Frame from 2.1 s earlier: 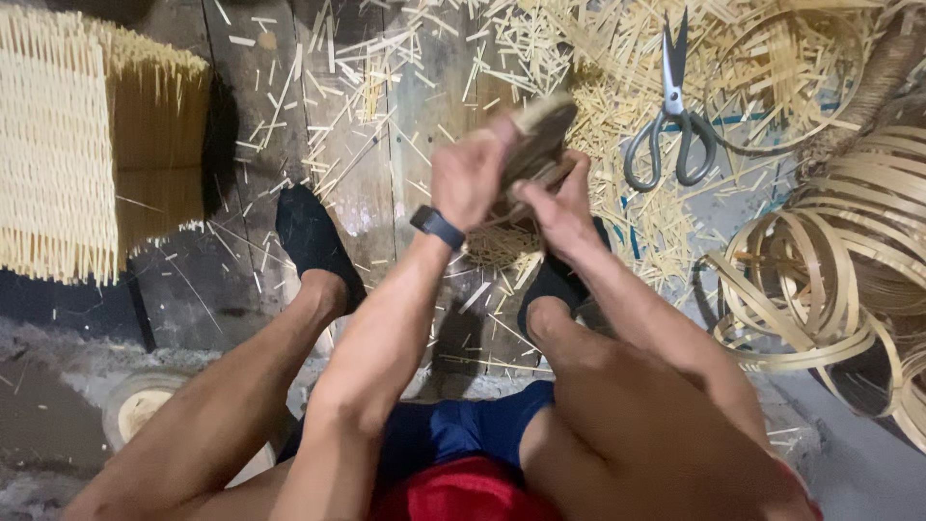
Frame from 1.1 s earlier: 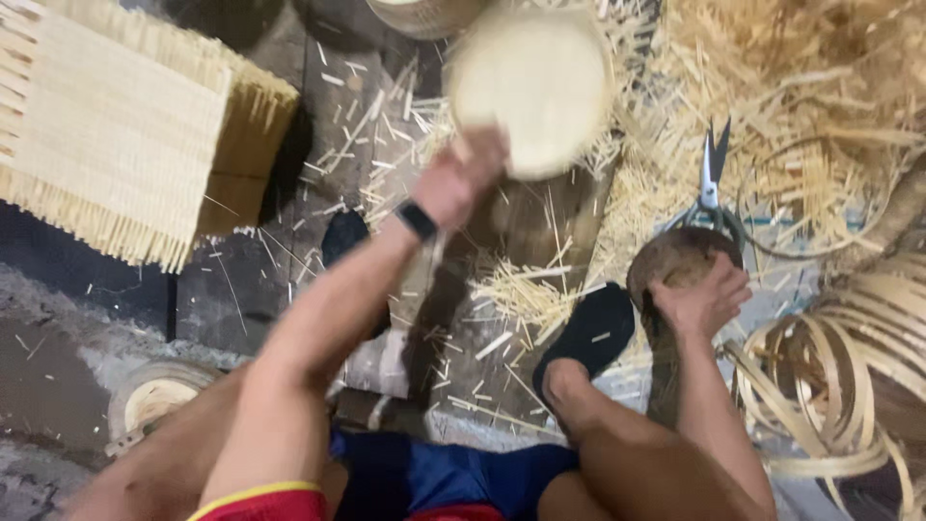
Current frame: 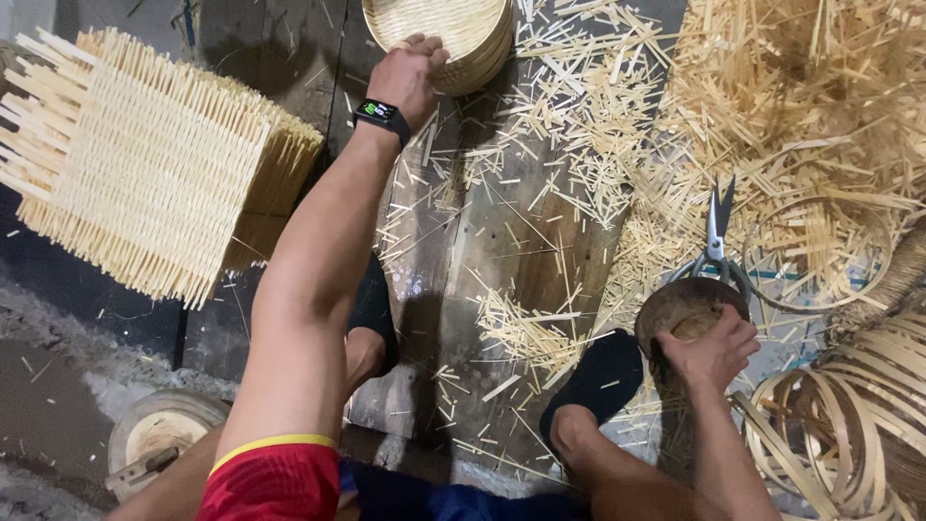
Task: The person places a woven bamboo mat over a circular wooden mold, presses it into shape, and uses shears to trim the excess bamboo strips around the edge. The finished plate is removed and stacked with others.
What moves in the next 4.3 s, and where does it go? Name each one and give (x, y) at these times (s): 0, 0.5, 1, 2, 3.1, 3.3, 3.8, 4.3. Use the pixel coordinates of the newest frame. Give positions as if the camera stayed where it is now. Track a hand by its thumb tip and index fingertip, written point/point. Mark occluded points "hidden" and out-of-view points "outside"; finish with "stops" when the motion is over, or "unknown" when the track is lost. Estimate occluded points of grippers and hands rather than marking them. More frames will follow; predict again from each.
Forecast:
round dark wooden mold: (692, 318) (572, 275) (530, 292) (560, 318) hidden hidden hidden hidden
round woven bamboo plate: (434, 14) (430, 40) (430, 40) (430, 40) (430, 40) (430, 40) (430, 40) hidden
woven bamboo mat / plate: hidden hidden hidden (508, 203) (577, 267) (579, 285) stops
thin bamboo hoop: (817, 255) (817, 255) (817, 255) (817, 255) (817, 255) (817, 255) (710, 330) (627, 293)
left hand: (421, 70)/(445, 51) (516, 220)/(554, 212) (372, 223)/(394, 188) (485, 302)/(506, 272) (502, 243)/(478, 217) (477, 228)/(442, 197) (686, 316)/(705, 269) (568, 223)/(564, 251)
right hand: (663, 335)/(727, 307) (604, 270)/(602, 252) (602, 282)/(597, 290) (648, 310)/(628, 301) (666, 289)/(681, 283) (739, 312)/(750, 302) (772, 322)/(755, 327) (741, 261)/(706, 298)

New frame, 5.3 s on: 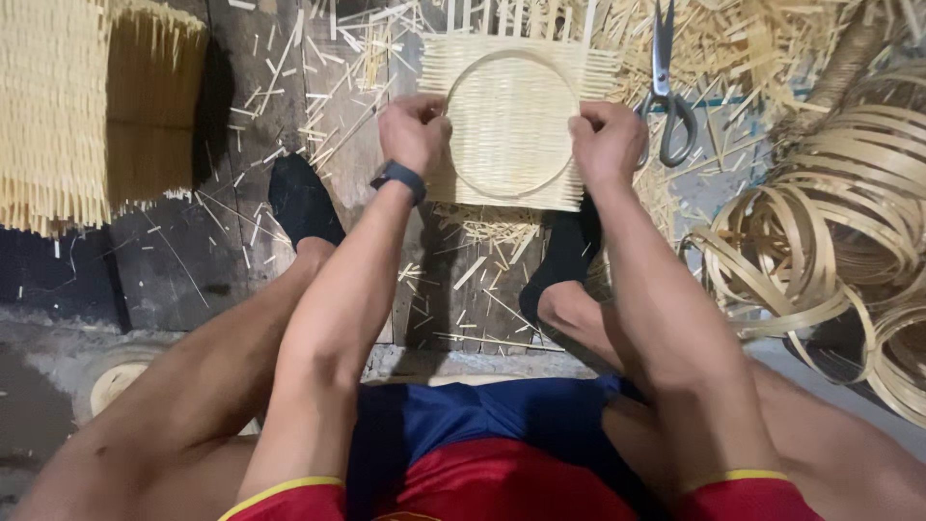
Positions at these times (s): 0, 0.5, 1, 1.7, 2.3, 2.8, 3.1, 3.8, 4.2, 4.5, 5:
round dark wooden mold: hidden hidden hidden hidden hidden hidden hidden (520, 126) (498, 156) (495, 143) (500, 134)
woven bamboo mat / plate: (512, 123) (512, 123) (512, 123) (527, 113) (528, 117) (504, 126) (505, 123) (521, 134) (507, 181) (518, 149) (506, 144)
large metal shears: (661, 90) (661, 90) (661, 90) (661, 90) (661, 90) (661, 90) (661, 90) (661, 90) (645, 117) (646, 163) (570, 132)
left hand: (444, 120)/(439, 100) (449, 124)/(441, 111) (445, 131)/(440, 117) (507, 63)/(507, 57) (507, 55)/(508, 52) (503, 55)/(497, 60) (496, 46)/(483, 66) (494, 155)/(500, 158) (467, 189)/(448, 154) (509, 189)/(498, 115) (512, 182)/(513, 127)
right hand: (575, 118)/(579, 107) (578, 119)/(584, 106) (573, 129)/(579, 118) (459, 208)/(468, 146) (493, 142)/(492, 98) (544, 38)/(535, 60) (540, 39)/(533, 74) (690, 171)/(702, 168) (622, 170)/(655, 150) (620, 191)/(641, 201) (584, 163)/(614, 134)

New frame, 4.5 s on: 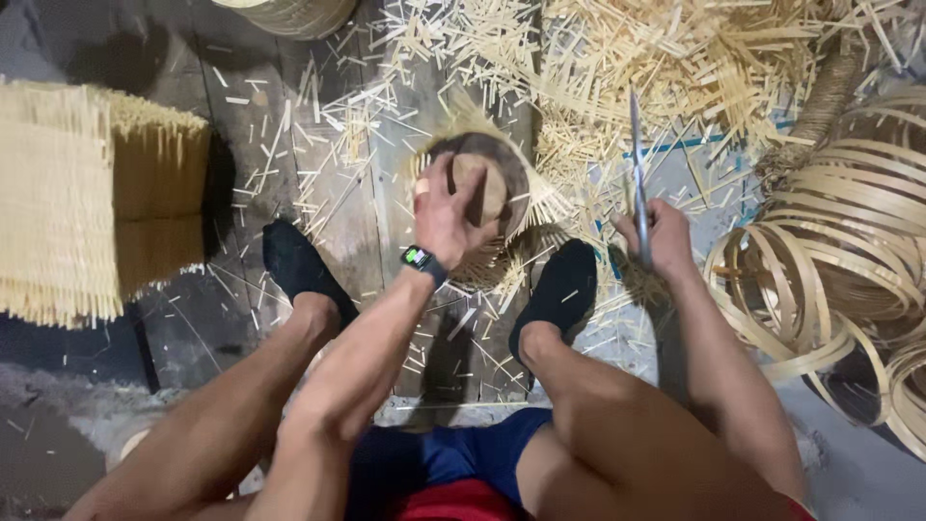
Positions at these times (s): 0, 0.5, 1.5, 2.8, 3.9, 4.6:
woven bamboo mat / plate: (499, 188) (489, 184) (482, 188) (477, 195) stops
large metal shears: (639, 188) (552, 166) (574, 164) (539, 160) (542, 155) (547, 160)
left hand: (495, 226)/(473, 161) (497, 219)/(491, 169) (507, 235)/(466, 168) (475, 242)/(476, 168) (489, 229)/(474, 163) (491, 235)/(479, 164)
right hand: (618, 217)/(642, 225) (572, 194)/(600, 163) (582, 175)/(596, 156) (574, 178)/(604, 170) (568, 174)/(592, 147) (572, 175)/(587, 161)

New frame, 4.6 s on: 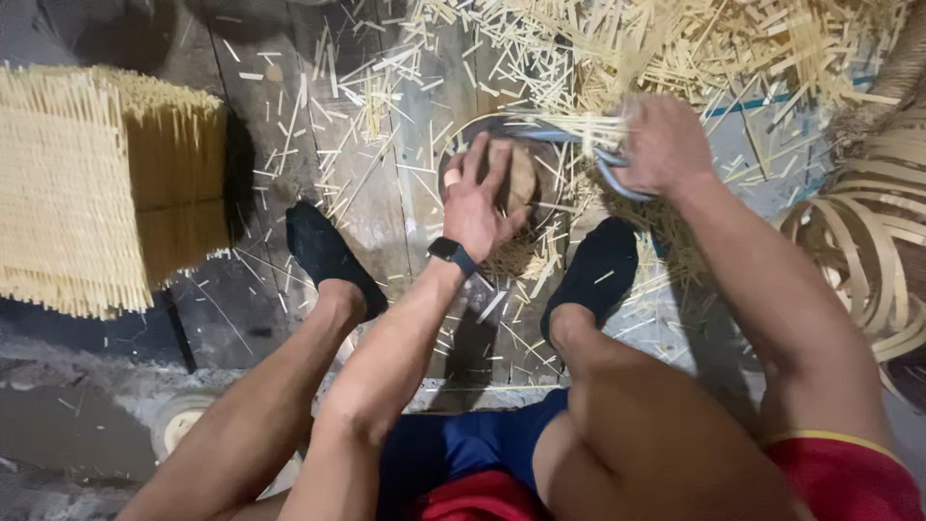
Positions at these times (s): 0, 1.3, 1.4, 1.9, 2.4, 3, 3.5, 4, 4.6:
round dark wooden mold: (499, 177) (510, 184) (516, 185) (520, 182) (518, 181) (524, 161) (557, 173) (638, 144) (683, 163)
woven bamboo mat / plate: (499, 177) (519, 181) (524, 182) (526, 182) (520, 181) (525, 165) (553, 157) (475, 156) (473, 39)
large metal shears: (586, 136) (708, 61) (699, 56) (699, 28) stops
left hand: (522, 219)/(509, 142) (507, 140)/(496, 119) (513, 139)/(507, 118) (498, 121)/(497, 100) (468, 163)/(459, 155) (489, 199)/(493, 209) (538, 149)/(538, 130) (420, 105)/(428, 117) (461, 137)/(477, 99)
right hand: (612, 148)/(629, 132) (683, 113)/(724, 63) (630, 130)/(674, 110) (570, 171)/(580, 164) (571, 195)/(573, 197) (560, 192)/(558, 205) (515, 207)/(578, 161) (643, 175)/(686, 115) (656, 178)/(721, 122)

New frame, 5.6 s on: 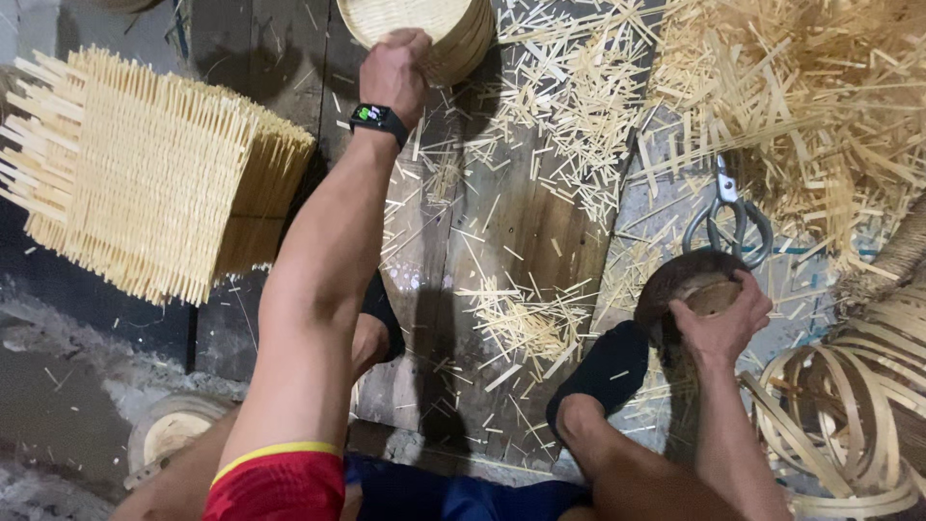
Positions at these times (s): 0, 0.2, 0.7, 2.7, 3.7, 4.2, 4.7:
round dark wooden mold: (696, 294) (700, 274) (580, 264) (544, 246) stops
woven bamboo mat / plate: (407, 14) (406, 8) (399, 22) (399, 22) (422, 26) stops
left hand: (407, 54)/(429, 38) (408, 56)/(426, 37) (514, 209)/(505, 203) (334, 32)/(299, 18) (348, 18)/(341, 25) (351, 17)/(343, 30) (309, 42)/(311, 65)
right hand: (675, 303)/(739, 272) (688, 292)/(754, 258) (646, 250)/(606, 234) outside/(544, 7) unknown

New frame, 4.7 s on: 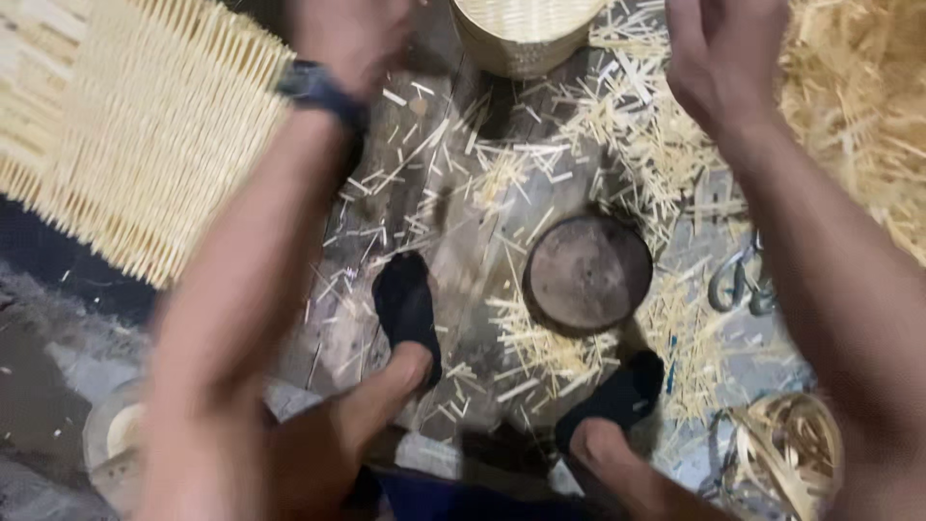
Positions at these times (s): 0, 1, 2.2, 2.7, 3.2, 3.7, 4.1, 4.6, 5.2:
square woven bamboo mat: (137, 123) (169, 135) (604, 291) (647, 322) stops
thin bamboo hoop: hidden hidden hidden hidden outside (866, 400) (777, 446) (734, 481) (687, 363)
left hand: outside/(392, 11) (250, 171)/(225, 145) (523, 261)/(507, 253) (513, 205)/(482, 166) (482, 186)/(466, 159) (784, 286)/(792, 294) (747, 351)/(752, 351) (735, 297)/(691, 357) (685, 270)/(663, 285)
right hand: outside/(694, 16) (642, 390)/(639, 374) (629, 309)/(629, 300) outside outside (816, 505)/(816, 486) (829, 414)/(869, 399) (720, 393)/(744, 386) (814, 332)/(805, 377)

